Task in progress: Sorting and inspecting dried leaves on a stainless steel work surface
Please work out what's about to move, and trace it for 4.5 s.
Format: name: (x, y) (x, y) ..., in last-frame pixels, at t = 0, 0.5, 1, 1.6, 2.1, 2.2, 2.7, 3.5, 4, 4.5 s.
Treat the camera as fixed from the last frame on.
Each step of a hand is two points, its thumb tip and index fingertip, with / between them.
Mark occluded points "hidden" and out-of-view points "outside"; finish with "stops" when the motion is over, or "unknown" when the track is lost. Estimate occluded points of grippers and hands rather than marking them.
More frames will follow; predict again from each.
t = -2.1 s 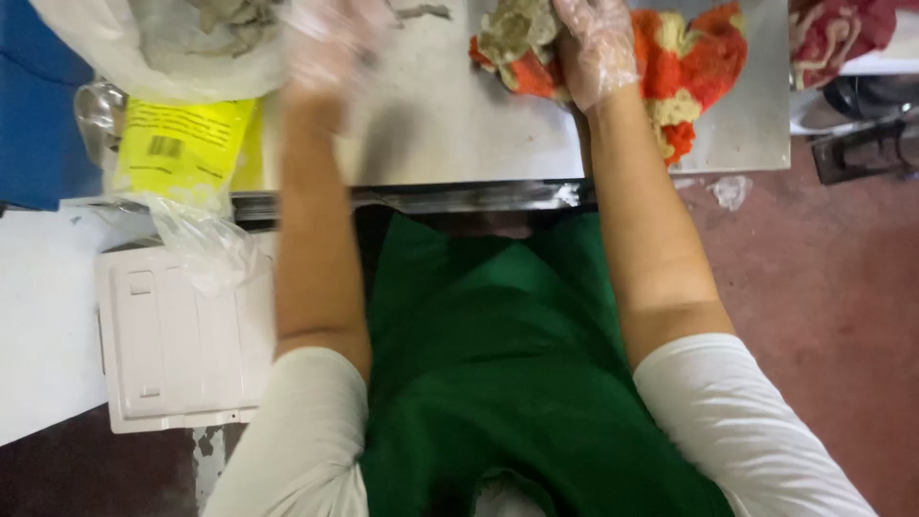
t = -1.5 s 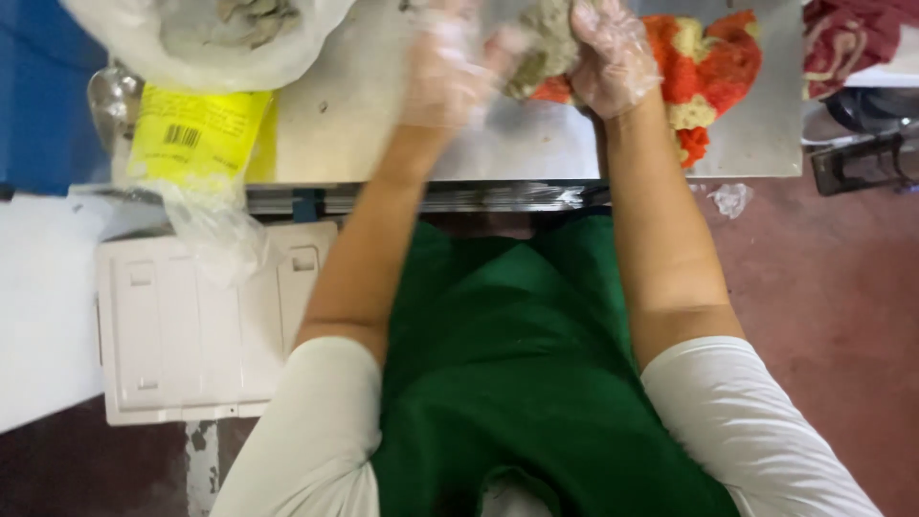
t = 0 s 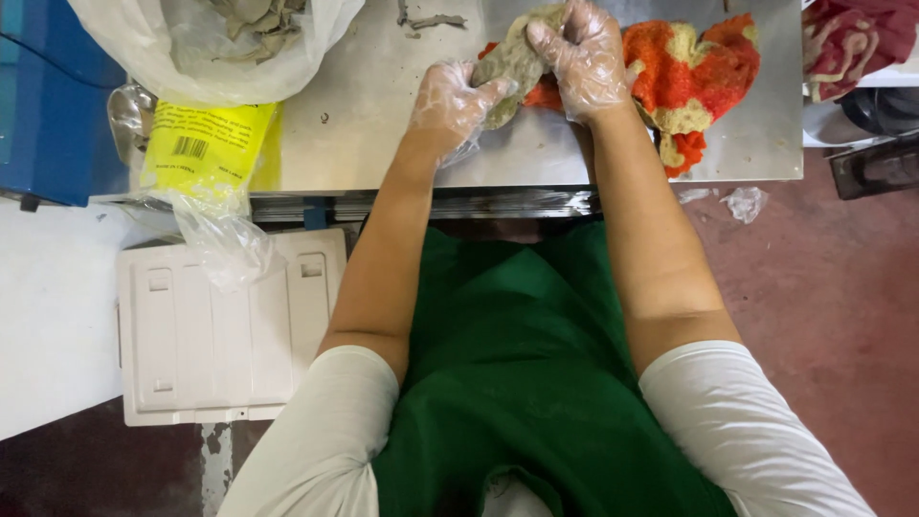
crinkled dried bay leaf: (513, 65) (514, 66) (521, 69) (487, 53) (476, 15) (482, 10) (490, 16) (476, 19) stops
left hand: (508, 88)/(480, 78) (513, 88)/(505, 84) (513, 97)/(496, 95) (429, 67)/(434, 68) (505, 44)/(490, 52) (488, 28)/(466, 40) (443, 7)/(436, 20) (478, 29)/(471, 26) (453, 14)/(460, 35) (430, 9)/(441, 9)
right hand: (531, 30)/(540, 31) (530, 30)/(539, 33) (536, 24)/(541, 36) (531, 33)/(552, 47) (525, 45)/(544, 46) (525, 44)/(547, 44) (524, 47)/(552, 43) stops

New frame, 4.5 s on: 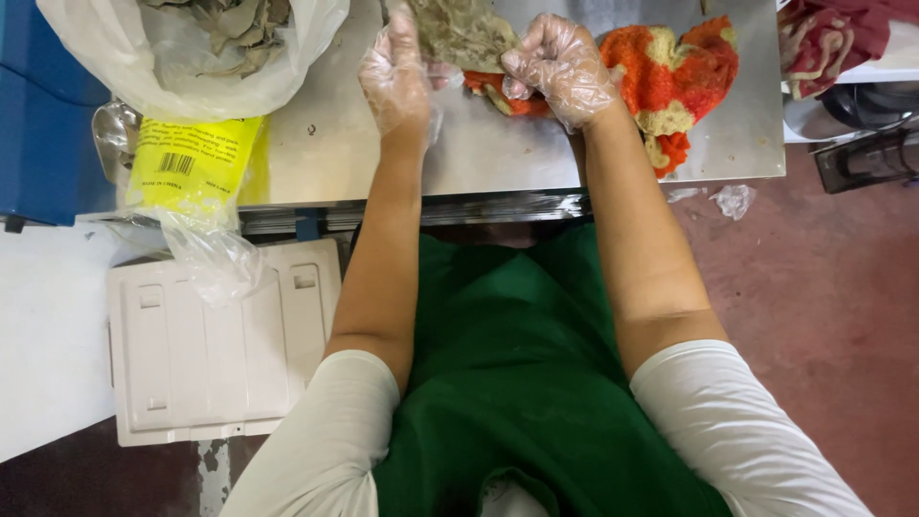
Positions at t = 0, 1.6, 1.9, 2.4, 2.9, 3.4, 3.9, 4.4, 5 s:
crinkled dried bay leaf: (459, 32) (444, 40) (447, 41) (446, 42) (448, 34) (448, 35) (428, 32) (400, 52) (468, 98)
left hand: (409, 18)/(421, 17) (468, 47)/(449, 80) (436, 32)/(413, 51) (386, 46)/(417, 46) (473, 56)/(434, 86) (423, 36)/(419, 63) (480, 47)/(470, 64) (402, 86)/(394, 68) (453, 89)/(447, 80)
right hand: (506, 58)/(530, 55) (504, 61)/(528, 63) (504, 67)/(529, 64) (505, 56)/(530, 59) (510, 51)/(534, 54) (504, 62)/(528, 63) (507, 43)/(524, 62) (518, 43)/(502, 40) (472, 84)/(461, 67)

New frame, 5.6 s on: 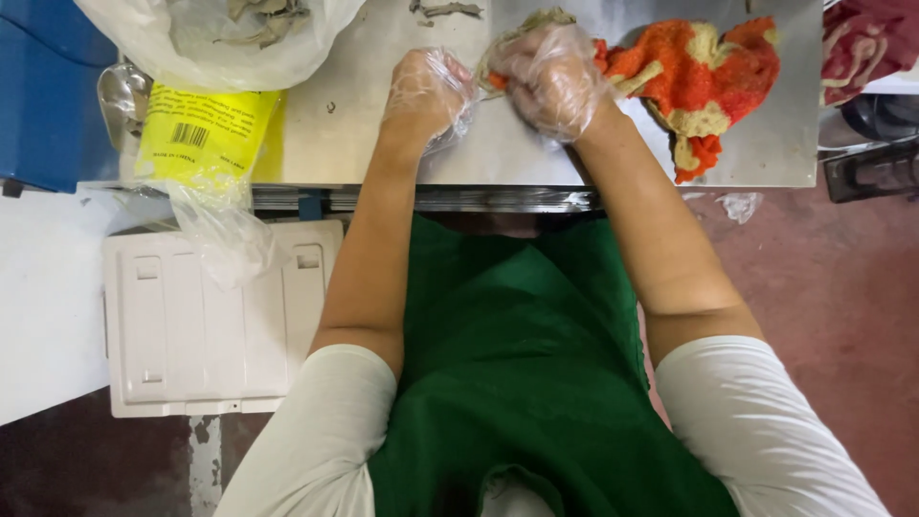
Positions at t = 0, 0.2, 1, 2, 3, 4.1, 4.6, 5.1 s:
crinkled dried bay leaf: (520, 46) (517, 54) (538, 26) (514, 52) (519, 46) (517, 44) (510, 52) (510, 54)
orange and cream cloth: (689, 82) (701, 80) (686, 79) (697, 87) (708, 74) (709, 86) (702, 80) (696, 82)
left hand: (477, 87)/(472, 83) (473, 90)/(470, 84) (477, 86)/(481, 85) (471, 92)/(477, 86) (466, 91)/(474, 90) (489, 111)/(494, 94) (491, 118)/(488, 106) (486, 129)/(489, 107)
right hand: (511, 74)/(493, 64) (558, 35)/(552, 30) (492, 55)/(505, 69) (543, 80)/(529, 40) (577, 42)/(581, 27) (586, 9)/outside (563, 36)/(546, 12) (555, 44)/(529, 25)

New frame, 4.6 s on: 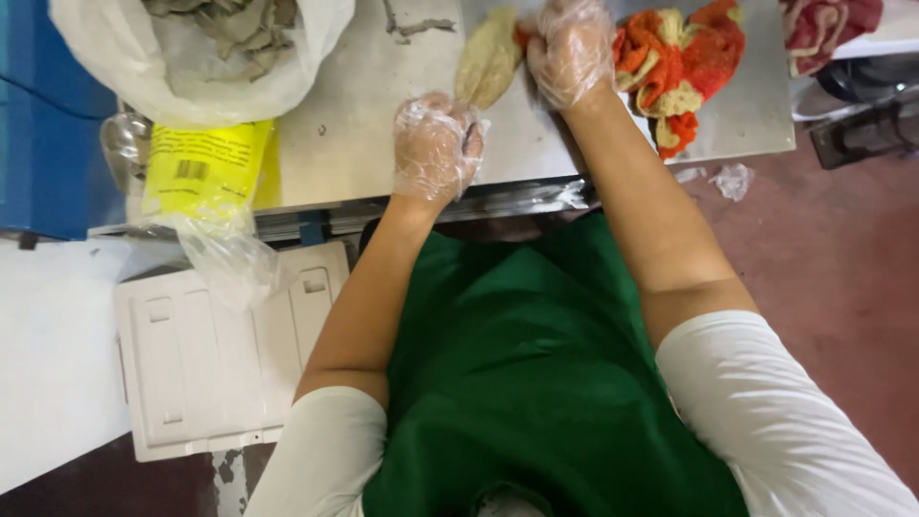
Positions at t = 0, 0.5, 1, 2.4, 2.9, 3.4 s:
left hand: (476, 124)/(472, 113) (472, 135)/(473, 114) (473, 134)/(473, 119) (470, 131)/(469, 118) (473, 136)/(475, 116) (497, 52)/(459, 49)
right hand: (535, 40)/(516, 20) (528, 48)/(501, 34) (484, 50)/(472, 48) (555, 54)/(544, 29) (496, 34)/(489, 36) (549, 15)/outside

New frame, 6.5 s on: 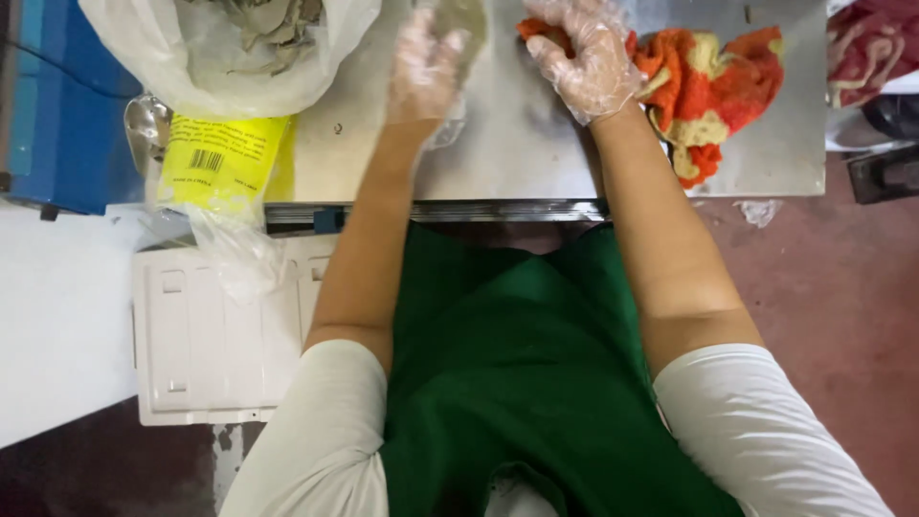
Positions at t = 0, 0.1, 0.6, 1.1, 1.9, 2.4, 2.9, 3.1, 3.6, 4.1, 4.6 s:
smooth dried bay leaf: (459, 29) (504, 37) (527, 52) (525, 40) (510, 42) (523, 43) (513, 36) (511, 31) (468, 30) (479, 85) (489, 81)
orange and cream cloth: (701, 89) (701, 89) (701, 89) (701, 89) (701, 89) (701, 89) (701, 89) (701, 89) (701, 89) (674, 92) (660, 94)
left hand: (456, 34)/(438, 6) (497, 43)/(501, 25) (522, 73)/(524, 73) (508, 39)/(509, 55) (501, 56)/(490, 50) (499, 43)/(495, 43) (485, 41)/(480, 43) (480, 43)/(469, 47) (432, 61)/(425, 46) (463, 89)/(457, 97) (466, 75)/(459, 102)
right hand: (531, 43)/(527, 11) (523, 47)/(520, 21) (547, 15)/(549, 37) unknown

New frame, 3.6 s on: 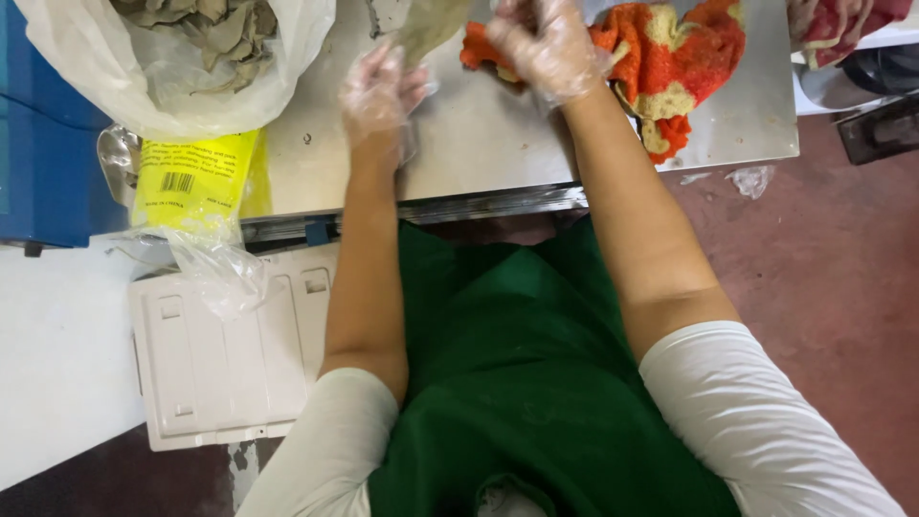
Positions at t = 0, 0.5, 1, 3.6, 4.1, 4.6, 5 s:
smooth dried bay leaf: (432, 24) (449, 78) (461, 74) (462, 71) (451, 93) (464, 89) (461, 61)
orange and cream cloth: (661, 63) (640, 65) (629, 69) (638, 77) (628, 76) (638, 79) (655, 69)
left hand: (400, 58)/(392, 44) (434, 84)/(428, 93) (437, 71)/(433, 98) (462, 97)/(441, 123) (439, 108)/(439, 120) (448, 126)/(432, 124) (455, 97)/(436, 109)
right hand: (494, 27)/(502, 8) (461, 58)/(454, 46) (488, 52)/(492, 48) (492, 70)/(464, 57) (481, 94)/(470, 84) (475, 95)/(468, 79) (498, 75)/(482, 73)

